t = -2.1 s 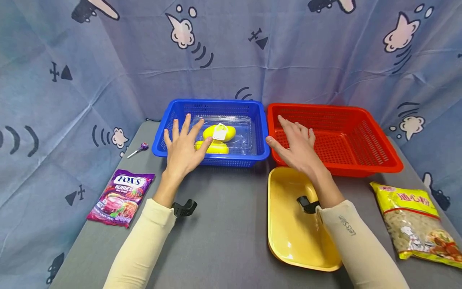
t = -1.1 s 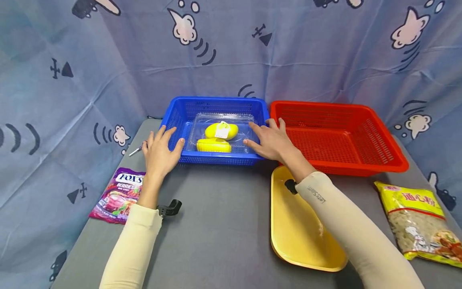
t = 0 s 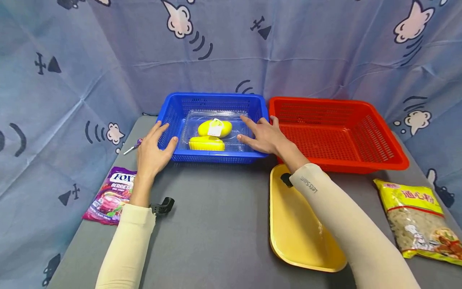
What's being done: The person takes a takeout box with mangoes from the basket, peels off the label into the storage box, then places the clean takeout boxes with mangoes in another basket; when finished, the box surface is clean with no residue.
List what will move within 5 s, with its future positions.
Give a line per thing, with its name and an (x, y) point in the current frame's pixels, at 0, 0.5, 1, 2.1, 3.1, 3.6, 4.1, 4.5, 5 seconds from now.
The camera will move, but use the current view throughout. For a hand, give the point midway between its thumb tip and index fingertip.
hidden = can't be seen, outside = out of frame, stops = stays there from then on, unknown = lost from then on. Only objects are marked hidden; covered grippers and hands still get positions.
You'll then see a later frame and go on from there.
clear plastic takeout box with two mangoes: (215, 131) (214, 130) (217, 126) (226, 120) (220, 163) (221, 188) (223, 197) (221, 196) (219, 197)
white and yellow sticker label: (215, 128) (214, 128) (213, 124) (225, 114) (218, 158) (218, 181) (218, 191) stops
right hand: (247, 126) (246, 127) (248, 121) (265, 118) (268, 163) (266, 186) (261, 195) (259, 197) (256, 200)

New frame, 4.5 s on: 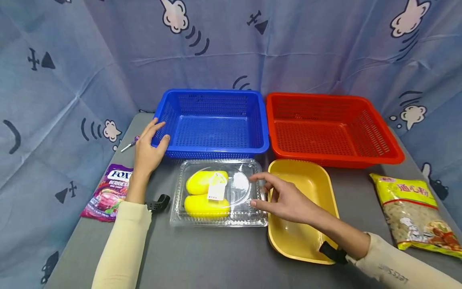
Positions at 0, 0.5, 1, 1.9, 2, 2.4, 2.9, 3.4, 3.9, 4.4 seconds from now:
white and yellow sticker label: (217, 187) (215, 188) (215, 187) (215, 187) (215, 187) (215, 187) (216, 186) (216, 187) (238, 179) (296, 184)
left hand: (175, 129) (175, 129) (179, 129) (207, 171) (207, 173) stops
right hand: (257, 192) (254, 195) (253, 188) (242, 175) (237, 176) (225, 177) (224, 177) (228, 175) (252, 166) (303, 176)

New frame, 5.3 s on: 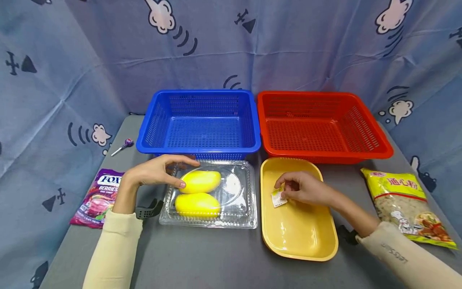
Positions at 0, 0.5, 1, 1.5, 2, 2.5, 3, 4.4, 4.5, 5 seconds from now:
clear plastic takeout box with two mangoes: (210, 193) (210, 193) (210, 192) (210, 193) (210, 194) (210, 193) (210, 193) (211, 203) (212, 200) (220, 178)
left hand: (200, 176) (201, 176) (200, 176) (200, 175) (200, 175) (195, 172) (195, 172) (192, 171) (191, 169) (191, 153)
right hand: (286, 194) (281, 194) (281, 195) (279, 195) (286, 185) (287, 175) (277, 169) (382, 148) stops

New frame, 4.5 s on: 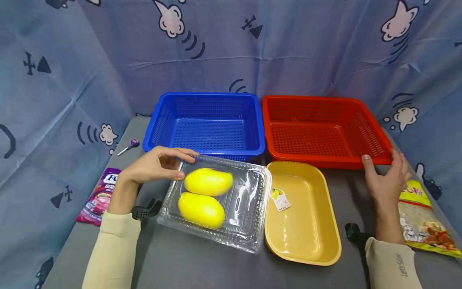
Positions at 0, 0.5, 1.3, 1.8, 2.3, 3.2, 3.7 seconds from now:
clear plastic takeout box with two mangoes: (217, 201) (225, 180) (282, 120) (312, 108) (315, 113) (311, 131) (311, 133)
left hand: (197, 169) (197, 154) (250, 101) (282, 92) (291, 95) (299, 113) (295, 117)

